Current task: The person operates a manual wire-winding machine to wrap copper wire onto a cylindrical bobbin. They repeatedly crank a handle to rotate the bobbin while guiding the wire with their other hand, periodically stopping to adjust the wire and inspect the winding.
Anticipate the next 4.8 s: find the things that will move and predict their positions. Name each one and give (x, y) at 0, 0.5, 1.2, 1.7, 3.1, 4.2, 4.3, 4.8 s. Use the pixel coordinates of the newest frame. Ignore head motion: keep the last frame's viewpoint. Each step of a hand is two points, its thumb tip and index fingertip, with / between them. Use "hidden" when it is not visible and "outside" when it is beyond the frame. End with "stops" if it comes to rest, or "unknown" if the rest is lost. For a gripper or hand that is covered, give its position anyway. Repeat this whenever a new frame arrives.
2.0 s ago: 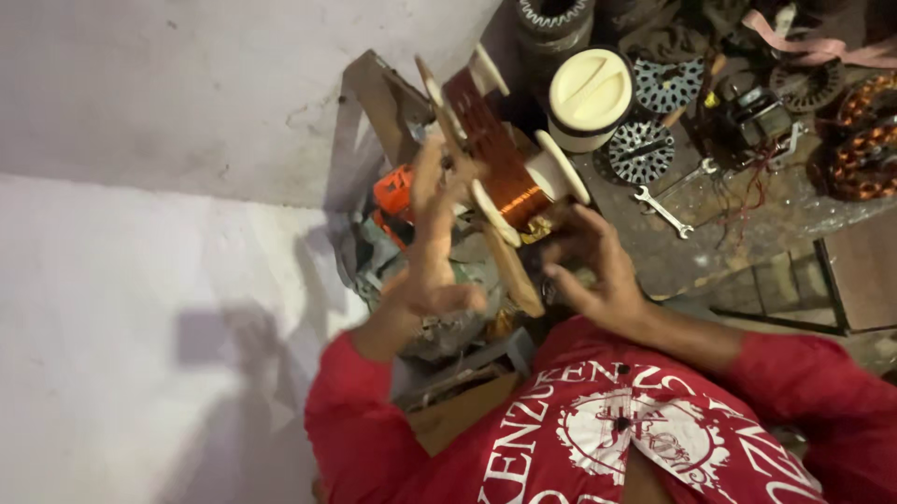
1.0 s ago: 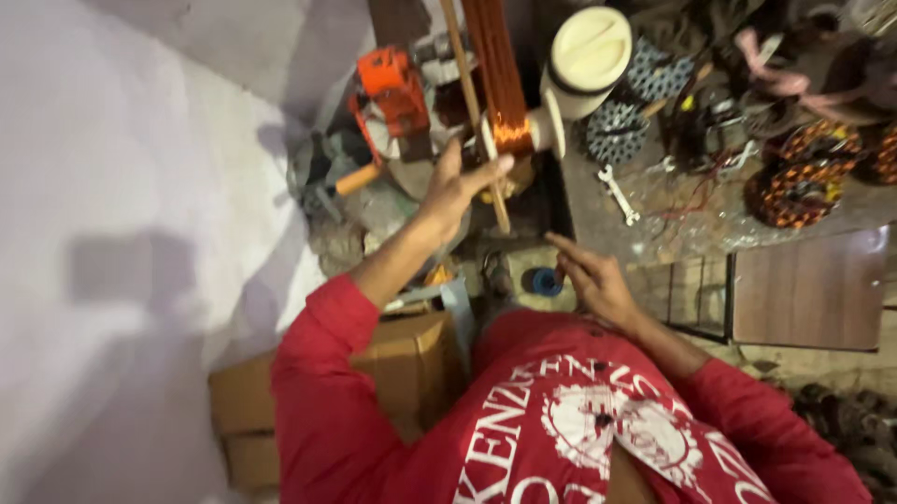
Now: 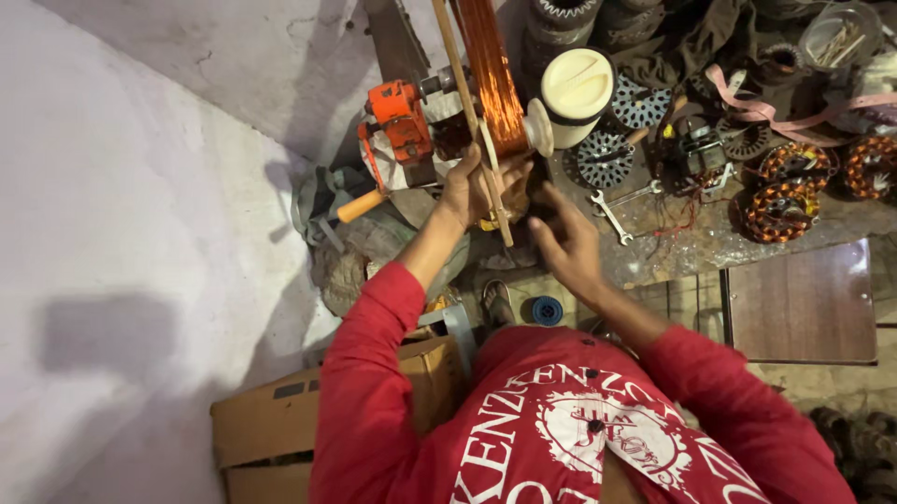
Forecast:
wooden winding frame with white bobbins and copper coil: (488, 77) (494, 83) (515, 103) (502, 92) (497, 110) (500, 108) (484, 77) (489, 62)
orange crank handle with wooden grip: (373, 182) (373, 182) (373, 182) (373, 182) (377, 151) (349, 92) (354, 106) (382, 162)
left hand: (472, 152)/(508, 146) (479, 149)/(514, 140) (490, 155)/(524, 136) (486, 156)/(516, 149) (374, 200)/(382, 150) (341, 80)/(352, 59) (352, 96)/(356, 77) (402, 193)/(388, 186)
right hand: (536, 222)/(548, 186) (530, 177)/(553, 135) (562, 160)/(559, 141) (549, 182)/(552, 159) (561, 258)/(551, 240) stops

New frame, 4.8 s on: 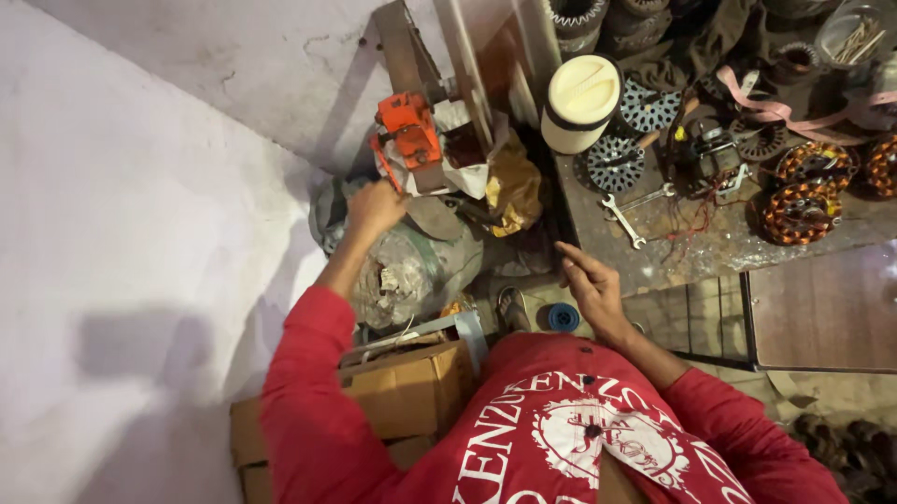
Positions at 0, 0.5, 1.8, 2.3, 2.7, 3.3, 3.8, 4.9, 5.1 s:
wooden winding frame with white bobbins and copper coil: (493, 67) (507, 103) (488, 81) (481, 107) (483, 79) (483, 66) (489, 105) (484, 87) (475, 68)
orange crank handle with wooden grip: (387, 168) (356, 135) (364, 147) (352, 107) (386, 164) (344, 129) (371, 141) (347, 93) (365, 128)
left hand: (407, 200)/(393, 192) (338, 117)/(339, 76) (353, 153)/(339, 98) (351, 90)/(344, 69) (406, 188)/(389, 178) (323, 105)/(318, 60) (389, 133)/(382, 122) (337, 68)/(335, 42) (373, 108)/(369, 93)

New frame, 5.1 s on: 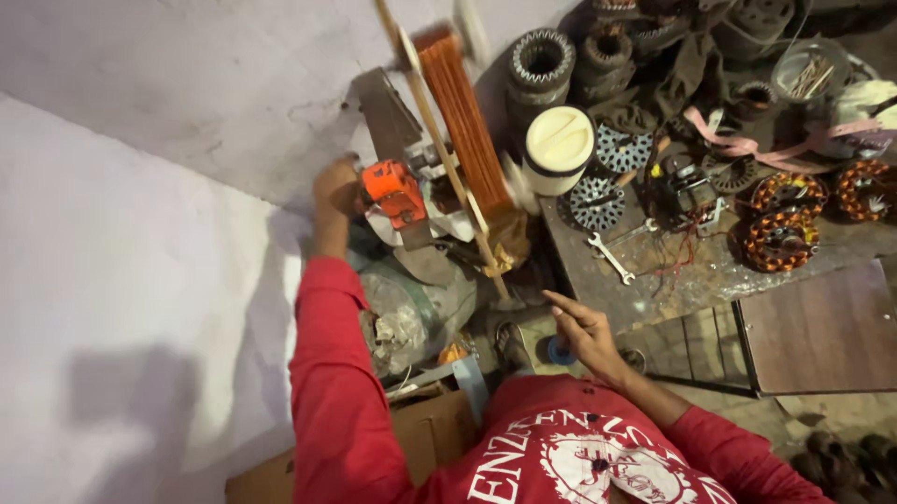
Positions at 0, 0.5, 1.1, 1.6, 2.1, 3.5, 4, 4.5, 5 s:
wooden winding frame with white bobbins and copper coil: (457, 129) (454, 116) (463, 131) (468, 144) (457, 132) (461, 130) (479, 168) (415, 153) (437, 133)
orange crank handle with wooden grip: (356, 189) (367, 227) (340, 168) (368, 216) (346, 220) (357, 219) (333, 175) (333, 205) hidden
left hand: (363, 170)/(358, 157) (377, 258)/(366, 236) (326, 141)/(323, 110) (386, 225)/(374, 223) (332, 231)/(307, 174) (351, 239)/(343, 195) (320, 149)/(311, 125) (453, 99)/(443, 88) (459, 104)/(454, 91)
right hand: (556, 312)/(546, 293) (552, 311)/(541, 293) (557, 317)/(547, 300) (552, 311)/(541, 292) (550, 319)/(540, 299) (552, 313)/(542, 295) (556, 315)/(546, 297) (535, 312)/(522, 295) (541, 315)/(530, 297)

